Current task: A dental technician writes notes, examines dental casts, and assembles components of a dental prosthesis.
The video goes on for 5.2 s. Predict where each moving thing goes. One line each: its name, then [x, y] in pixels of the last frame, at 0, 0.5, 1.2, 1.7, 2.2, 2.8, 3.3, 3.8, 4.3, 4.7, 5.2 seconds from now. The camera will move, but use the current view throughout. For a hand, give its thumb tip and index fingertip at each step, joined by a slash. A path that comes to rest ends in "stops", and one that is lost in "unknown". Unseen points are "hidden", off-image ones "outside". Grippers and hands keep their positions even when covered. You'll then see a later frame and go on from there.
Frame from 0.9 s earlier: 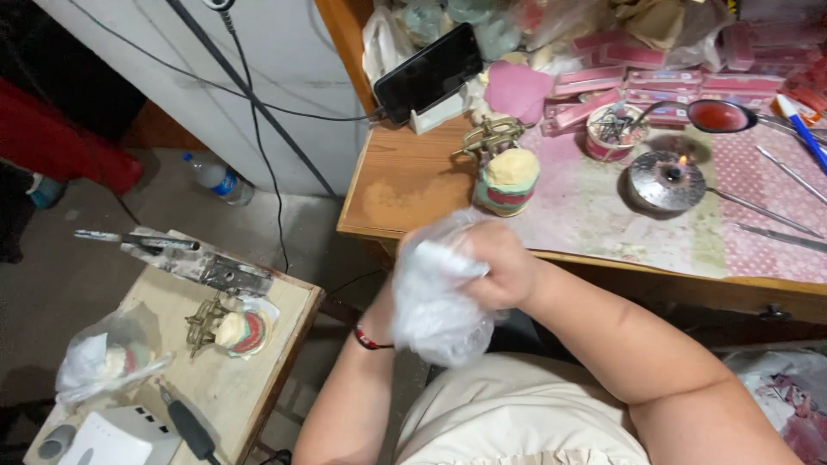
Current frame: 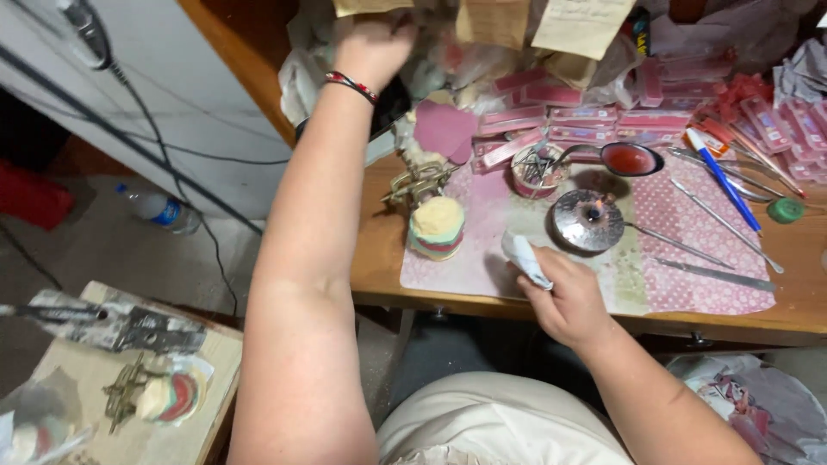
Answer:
white handwritten paper note: [525, 260] [529, 250] [514, 231] [473, 261] [479, 255] [468, 264] [496, 270] [492, 270] [476, 268] [480, 269] [485, 273]
right hand: [523, 277]/[515, 254] [527, 266]/[532, 240] [530, 267]/[538, 222] [493, 264]/[508, 260] [459, 269]/[480, 227] [456, 294]/[483, 224] [521, 241]/[519, 228] [541, 236]/[546, 230] [527, 260]/[552, 259] [516, 293]/[516, 274] [517, 301]/[534, 247]

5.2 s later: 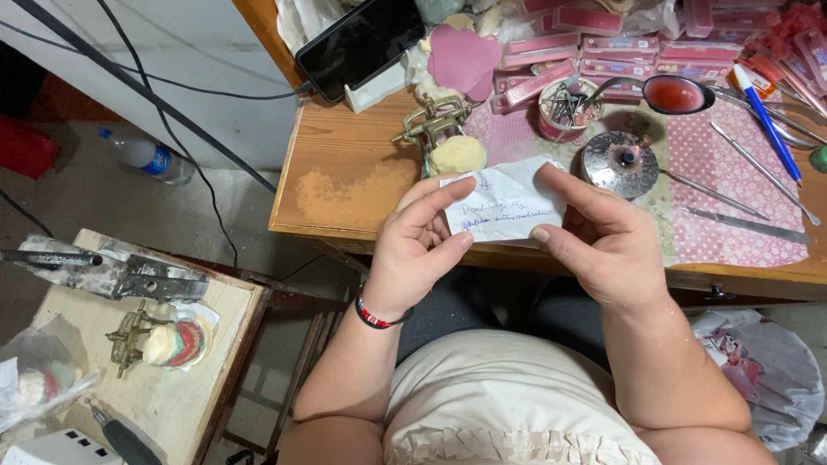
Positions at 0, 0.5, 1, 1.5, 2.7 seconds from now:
white handwritten paper note: [501, 201] [502, 205] [503, 199] [505, 195] [577, 4]
left hand: [467, 237]/[464, 184] [465, 242]/[462, 187] [463, 239]/[452, 197] [461, 229]/[459, 191] [531, 15]/outside
right hand: [533, 233]/[556, 174] [537, 236]/[563, 175] [535, 225]/[564, 165] [535, 223]/[558, 175] [538, 214]/[543, 172]

